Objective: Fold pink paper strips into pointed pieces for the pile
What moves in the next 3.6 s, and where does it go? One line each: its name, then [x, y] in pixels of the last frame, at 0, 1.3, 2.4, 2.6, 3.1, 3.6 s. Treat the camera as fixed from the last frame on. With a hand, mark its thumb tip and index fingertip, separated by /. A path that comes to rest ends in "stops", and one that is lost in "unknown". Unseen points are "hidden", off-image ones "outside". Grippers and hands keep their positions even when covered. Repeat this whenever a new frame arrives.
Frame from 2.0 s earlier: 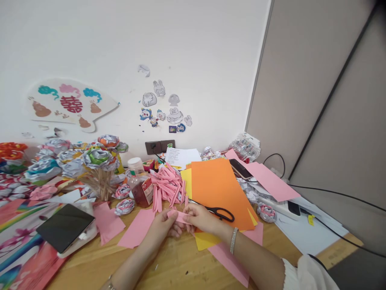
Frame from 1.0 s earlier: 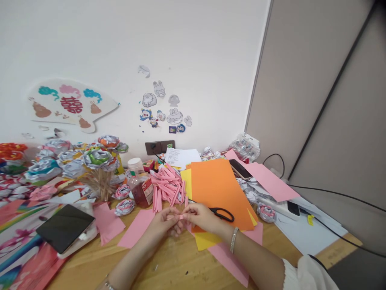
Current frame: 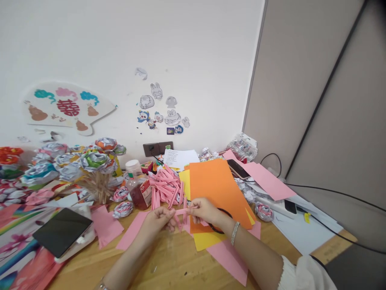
narrow folded pink paper strip: [181, 212] [177, 210] [171, 217] [172, 216] [174, 194] [180, 193]
left hand: [177, 209]/[171, 219] [168, 205]/[170, 210] [163, 204]/[161, 218] [167, 205]/[167, 221] [161, 206]/[164, 215] [144, 226]/[139, 221]
right hand: [186, 210]/[191, 215] [184, 214]/[187, 222] [175, 224]/[177, 236] [175, 222]/[177, 237] [177, 201]/[183, 211] [179, 204]/[183, 211]

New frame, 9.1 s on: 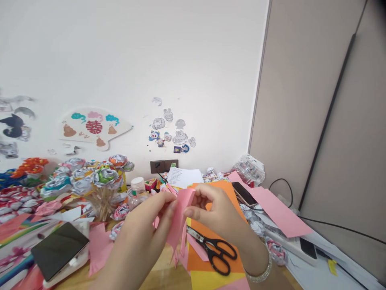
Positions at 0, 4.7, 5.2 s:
pink paper rectangle: [180, 216] [196, 207] [196, 207]
right hand: [182, 212]/[192, 212] [201, 192]/[205, 199] [202, 192]/[206, 200]

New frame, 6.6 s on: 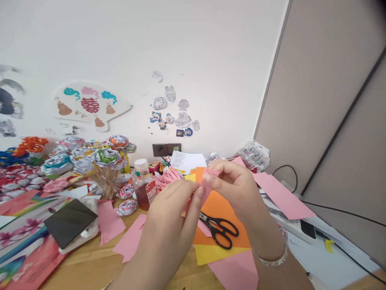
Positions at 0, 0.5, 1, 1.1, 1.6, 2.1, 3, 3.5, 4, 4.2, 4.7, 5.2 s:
pink paper rectangle: [204, 188] [203, 189] [202, 190] [202, 190] [198, 193] [198, 217] [209, 181] [201, 194] [198, 178] [198, 187] [193, 194] [189, 194]
left hand: [201, 192]/[201, 208] [200, 193]/[200, 208] [197, 189]/[196, 207] [197, 189]/[196, 207] [196, 186]/[195, 202] [214, 197]/[213, 216] [211, 209]/[207, 214] [201, 188]/[206, 206] [201, 187]/[199, 186] [198, 182]/[197, 195] [193, 181]/[191, 192] [188, 177]/[192, 182]
right hand: [205, 177]/[212, 186] [204, 178]/[213, 186] [203, 174]/[211, 186] [207, 168]/[210, 187] [198, 177]/[218, 191] [197, 183]/[215, 200] [220, 159]/[232, 178] [206, 169]/[213, 185] [203, 169]/[196, 168] [200, 171]/[201, 185] [200, 172]/[198, 186] [199, 169]/[179, 167]

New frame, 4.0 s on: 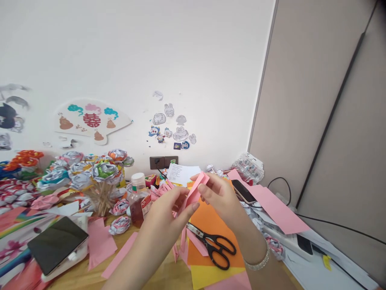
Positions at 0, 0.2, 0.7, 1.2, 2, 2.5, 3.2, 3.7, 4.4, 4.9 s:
pink paper rectangle: [195, 193] [194, 201] [190, 209] [186, 208] [187, 218] [188, 219] [187, 220] [183, 228] [182, 201] [189, 176]
left hand: [197, 202]/[196, 201] [194, 197]/[194, 209] [190, 196]/[188, 207] [185, 192]/[188, 196] [190, 193]/[189, 207] [190, 197]/[180, 215] [185, 189]/[179, 205] [181, 191]/[182, 199] [178, 193]/[179, 198] [177, 184]/[174, 184]
right hand: [199, 184]/[192, 183] [197, 186]/[198, 200] [196, 187]/[194, 200] [196, 184]/[177, 182] [189, 194]/[183, 190] [193, 192]/[189, 194] [188, 193]/[185, 197] [187, 196]/[183, 202] [193, 192]/[181, 192] [182, 202]/[176, 202]

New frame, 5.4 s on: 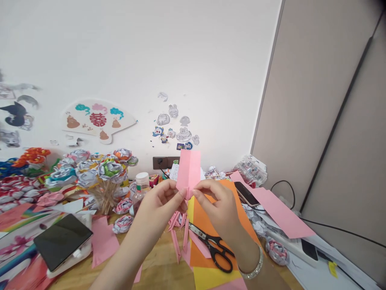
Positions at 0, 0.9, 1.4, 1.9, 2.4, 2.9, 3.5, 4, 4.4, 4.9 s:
pink paper rectangle: [189, 173] [189, 175] [193, 172] [194, 174] [194, 175] [197, 174] [177, 196] [188, 201] [188, 202] [187, 207]
left hand: [190, 190]/[186, 197] [194, 190]/[192, 204] [196, 192]/[195, 202] [199, 194]/[195, 205] [196, 192]/[195, 207] [197, 192]/[194, 210] [185, 186]/[185, 183] [196, 196]/[195, 211] [193, 195]/[190, 212] [191, 196]/[193, 211]
right hand: [196, 191]/[193, 195] [197, 190]/[195, 191] [197, 189]/[198, 181] [201, 188]/[200, 180] [200, 190]/[201, 178] [203, 188]/[210, 170] [188, 205]/[187, 182] [201, 186]/[194, 191] [199, 190]/[192, 191] [193, 193]/[193, 194]

